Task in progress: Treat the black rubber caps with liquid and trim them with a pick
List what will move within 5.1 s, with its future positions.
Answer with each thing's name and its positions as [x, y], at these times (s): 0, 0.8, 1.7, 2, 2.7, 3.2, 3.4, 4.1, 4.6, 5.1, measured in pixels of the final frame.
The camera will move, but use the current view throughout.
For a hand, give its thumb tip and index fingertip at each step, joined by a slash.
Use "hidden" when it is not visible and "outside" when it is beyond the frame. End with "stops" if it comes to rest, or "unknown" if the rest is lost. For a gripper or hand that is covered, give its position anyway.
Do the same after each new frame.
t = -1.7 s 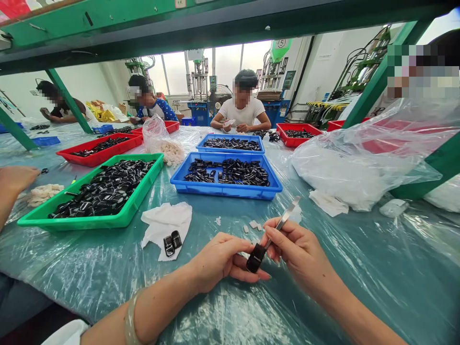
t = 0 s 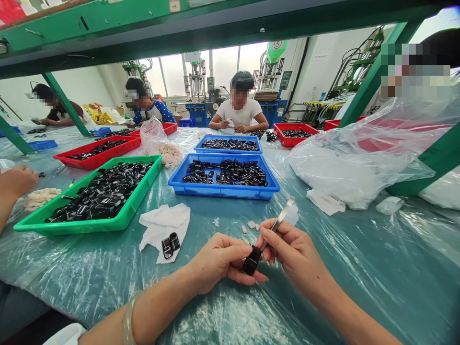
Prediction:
black rubber cap: [252, 261] [254, 261] [258, 275] [254, 265] [253, 252] [253, 256] [253, 255] [254, 257] [249, 245] [251, 249]
metal tweezers: [278, 222] [286, 220] [284, 287] stops
translucent squeeze bottle: [290, 216] [290, 216] [290, 216] [290, 216] [290, 216] [290, 216] [290, 216] [290, 216] [290, 216] [280, 218]
small white pad: hidden [262, 248] [263, 258] [261, 252] [265, 241] [256, 248] [256, 247] [271, 255] hidden hidden
left hand: [257, 246]/[265, 261] [265, 258]/[266, 265] [265, 290]/[277, 270] [262, 278]/[272, 265] [259, 263]/[264, 250] [264, 269]/[267, 265] [264, 267]/[267, 263] [265, 269]/[269, 267] [258, 255]/[261, 250] [261, 261]/[265, 254]
right hand: [260, 227]/[260, 231] [268, 223]/[267, 230] [278, 258]/[278, 263] [271, 259]/[252, 253] [270, 241]/[268, 246] [265, 250]/[255, 257] [266, 251]/[256, 255] [261, 261]/[259, 267] [283, 222]/[296, 195] [280, 221]/[273, 205]

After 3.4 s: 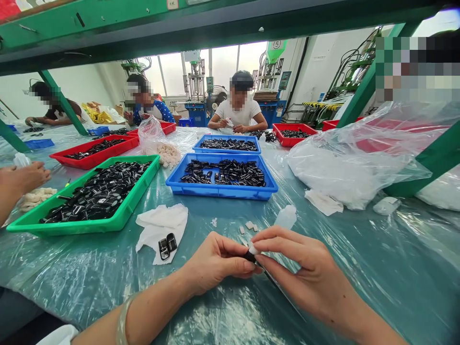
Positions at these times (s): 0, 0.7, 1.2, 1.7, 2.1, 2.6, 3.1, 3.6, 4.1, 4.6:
black rubber cap: [250, 257] [251, 258] [246, 246] [248, 250] [251, 253] [252, 256] stops
translucent squeeze bottle: [285, 218] [285, 218] [285, 218] [277, 220] [268, 231] stops
small white pad: [253, 248] [268, 257] hidden hidden hidden hidden hidden hidden hidden hidden
left hand: [261, 269]/[264, 265] [262, 271]/[266, 268] [255, 256]/[259, 251] [258, 263]/[262, 255] [259, 267]/[266, 260] [260, 271]/[266, 262] stops
right hand: [263, 252]/[253, 257] [258, 262]/[256, 269] [281, 222]/[294, 196] [278, 222]/[271, 206] [285, 227]/[264, 213] [290, 227]/[263, 218] [287, 226]/[263, 221] stops

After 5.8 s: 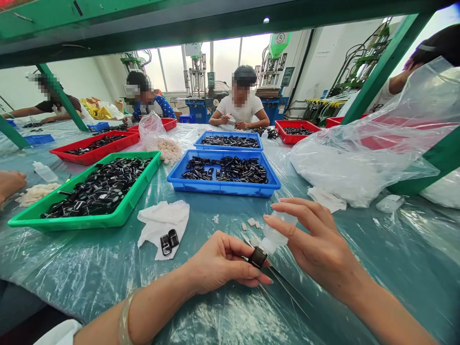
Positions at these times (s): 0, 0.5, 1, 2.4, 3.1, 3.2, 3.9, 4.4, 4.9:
black rubber cap: [258, 258] [259, 259] [259, 261] [261, 264] [261, 265] [261, 265] [260, 264] [259, 263] [251, 244]
translucent squeeze bottle: [278, 232] [278, 232] [279, 233] [279, 233] [279, 232] [278, 231] [279, 234] [280, 233] [281, 215]
left hand: [269, 274]/[273, 263] [269, 276]/[274, 265] [269, 277]/[274, 267] [270, 280]/[275, 270] [270, 279]/[275, 271] [269, 280]/[275, 271] [269, 278]/[275, 270] [268, 278]/[274, 269] [262, 259]/[265, 249]
right hand: [292, 222]/[267, 223] [292, 223]/[268, 224] [286, 227]/[269, 226] [286, 228]/[268, 225] [291, 225]/[266, 225] [293, 224]/[267, 226] [293, 227]/[268, 227] [289, 229]/[269, 227] [277, 219]/[275, 209]

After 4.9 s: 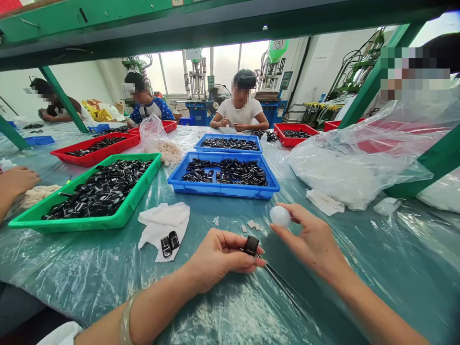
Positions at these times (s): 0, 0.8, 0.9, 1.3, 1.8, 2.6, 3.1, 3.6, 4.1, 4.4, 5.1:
black rubber cap: [251, 245] [239, 235] [240, 235] [245, 238] [252, 262] [251, 251] [248, 251] [246, 248] [232, 227] [224, 217] [212, 208]
small white pad: hidden [248, 237] [248, 237] [250, 236] [254, 236] [252, 241] [250, 241] [253, 233] [256, 227] [241, 229] [244, 230]
left hand: [261, 260]/[265, 250] [244, 235]/[252, 236] [243, 233]/[252, 236] [251, 242]/[257, 240] [263, 269]/[269, 258] [262, 263]/[265, 263] [260, 262]/[262, 263] [256, 259]/[257, 262] [231, 215]/[241, 227] [213, 201]/[231, 215] [200, 192]/[218, 204]
right hand: [277, 221]/[274, 211] [284, 217]/[292, 198] [286, 214]/[290, 203] [253, 241]/[251, 252] [262, 235]/[256, 241] [262, 248]/[247, 248] [259, 246]/[248, 255] [253, 248]/[243, 252] [262, 227]/[253, 219] [250, 235]/[239, 230] [216, 219]/[213, 224]

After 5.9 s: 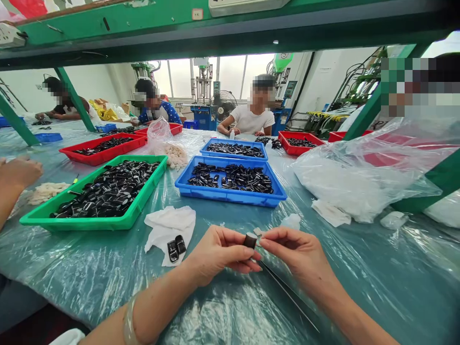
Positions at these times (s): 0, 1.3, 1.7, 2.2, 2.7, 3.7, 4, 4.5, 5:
black rubber cap: [250, 241] [255, 252] [254, 253] [253, 252] [253, 252] [255, 253] [254, 255] [183, 202] [109, 207]
small white pad: [259, 241] [258, 246] [257, 246] [255, 245] hidden hidden hidden [248, 240] hidden
left hand: [258, 250]/[260, 251] [266, 261]/[270, 264] [263, 263]/[269, 265] [261, 262]/[266, 265] [262, 262]/[267, 265] [263, 266]/[264, 271] [260, 268]/[262, 271] [190, 210]/[192, 210] [121, 206]/[122, 198]
right hand: [259, 239]/[262, 241] [264, 253]/[254, 246] [264, 251]/[253, 247] [261, 251]/[251, 248] [261, 251]/[253, 250] [261, 256]/[256, 251] [258, 258]/[253, 249] [253, 258]/[247, 238] [248, 260]/[241, 249]

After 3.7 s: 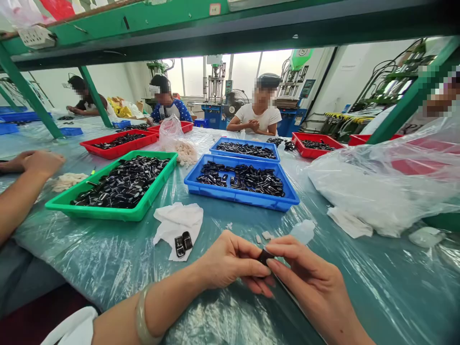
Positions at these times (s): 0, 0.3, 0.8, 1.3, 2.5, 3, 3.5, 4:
black rubber cap: [265, 257] [264, 258] [193, 199] [122, 199] hidden hidden hidden hidden
black rubber cap: [180, 246] [180, 246] [180, 246] [180, 246] [260, 246] [273, 232] [258, 243] [255, 245]
left hand: [274, 271]/[275, 276] [271, 273]/[272, 276] [199, 207]/[201, 207] [134, 198]/[135, 191] [276, 235]/[271, 234] [260, 227]/[252, 242] [268, 236]/[264, 246] [267, 237]/[260, 249]
right hand: [272, 261]/[266, 255] [269, 263]/[264, 253] [262, 261]/[257, 240] [257, 263]/[250, 251] [266, 261]/[263, 273] [276, 248]/[273, 262] [265, 257]/[264, 273] [259, 267]/[255, 274]

